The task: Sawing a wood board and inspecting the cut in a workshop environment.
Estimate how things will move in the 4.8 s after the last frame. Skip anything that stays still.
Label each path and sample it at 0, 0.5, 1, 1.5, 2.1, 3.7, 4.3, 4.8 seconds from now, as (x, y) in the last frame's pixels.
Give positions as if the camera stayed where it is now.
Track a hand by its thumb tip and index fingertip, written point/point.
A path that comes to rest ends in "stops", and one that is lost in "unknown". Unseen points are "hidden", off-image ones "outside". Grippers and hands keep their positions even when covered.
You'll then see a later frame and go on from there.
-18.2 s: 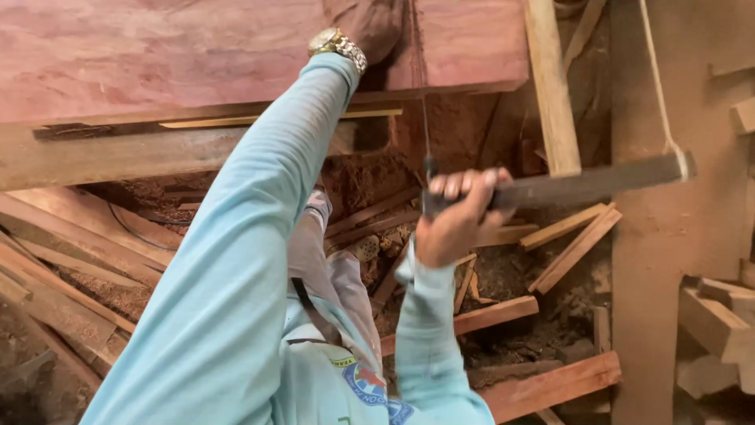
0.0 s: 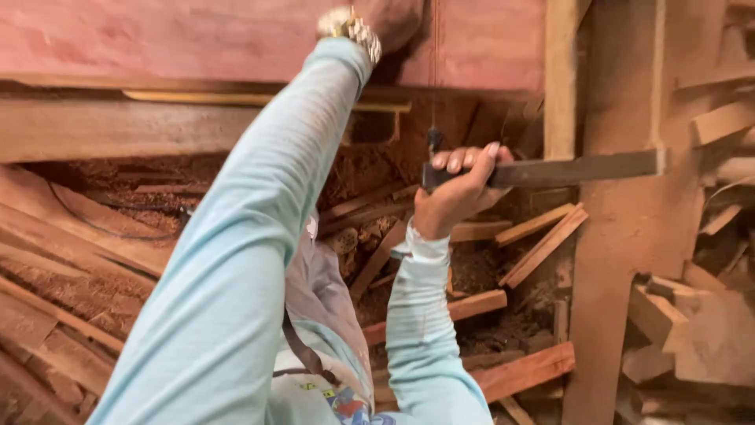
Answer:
reddish wooden board: hidden outside outside outside (315, 20) outside outside hidden
wooden frame bow saw: (559, 77) outside outside (596, 42) (611, 15) (562, 0) (590, 18) (570, 117)
right hand: (500, 149)/(499, 152) (491, 122)/(490, 128) (480, 118)/(467, 134) (481, 159)/(488, 163) (504, 103)/(484, 116) (484, 116)/(493, 131) (529, 140)/(532, 127) (508, 312)/(504, 301)

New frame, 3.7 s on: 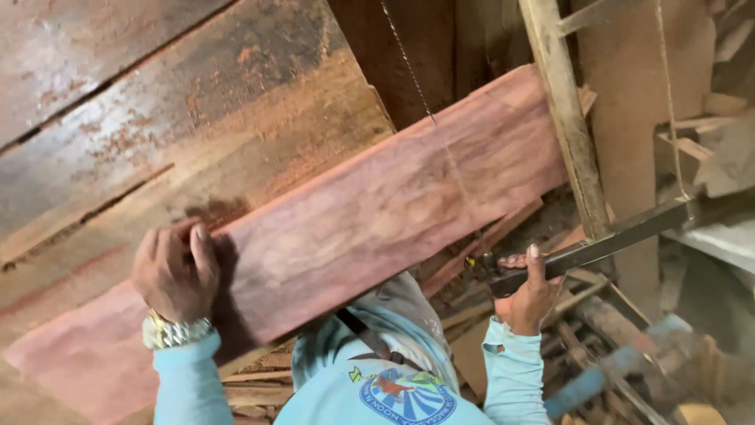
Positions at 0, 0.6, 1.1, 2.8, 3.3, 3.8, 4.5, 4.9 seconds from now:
reddish wooden board: (313, 248) (316, 291) hidden (326, 297) (320, 291) (322, 280) (312, 290) (285, 299)
wooden frame bow saw: (564, 106) (649, 293) (636, 306) (648, 297) (629, 270) (637, 305) outside (436, 345)
left hand: (196, 226)/(196, 229) (443, 183)/(419, 153) unknown
right hand: (533, 250)/(542, 253) (587, 295)/(585, 284) (595, 368)/(589, 361) (583, 298)/(580, 296) (572, 314)/(570, 311) (594, 366)/(590, 362) (728, 410)/(729, 401) (587, 255)/(560, 247)

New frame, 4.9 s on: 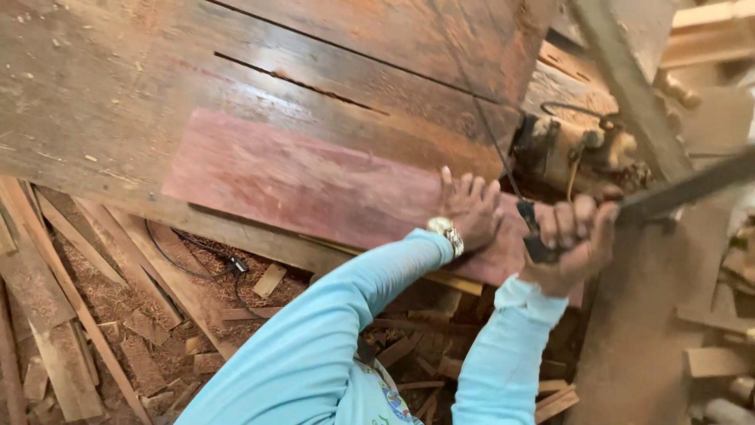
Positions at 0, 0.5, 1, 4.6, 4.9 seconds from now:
reddish wooden board: (360, 201) (358, 202) (370, 198) (400, 191) (404, 174)
wooden frame bow saw: (613, 77) outside (501, 132) stops
left hand: (501, 213)/(494, 182) (495, 214)/(493, 178) (416, 162)/(412, 156) outside (161, 22)/(166, 17)
right hand: (618, 213)/(608, 199) (494, 106)/(490, 115) (598, 198)/(599, 205) (594, 307)/(588, 281) (595, 264)/(590, 249)

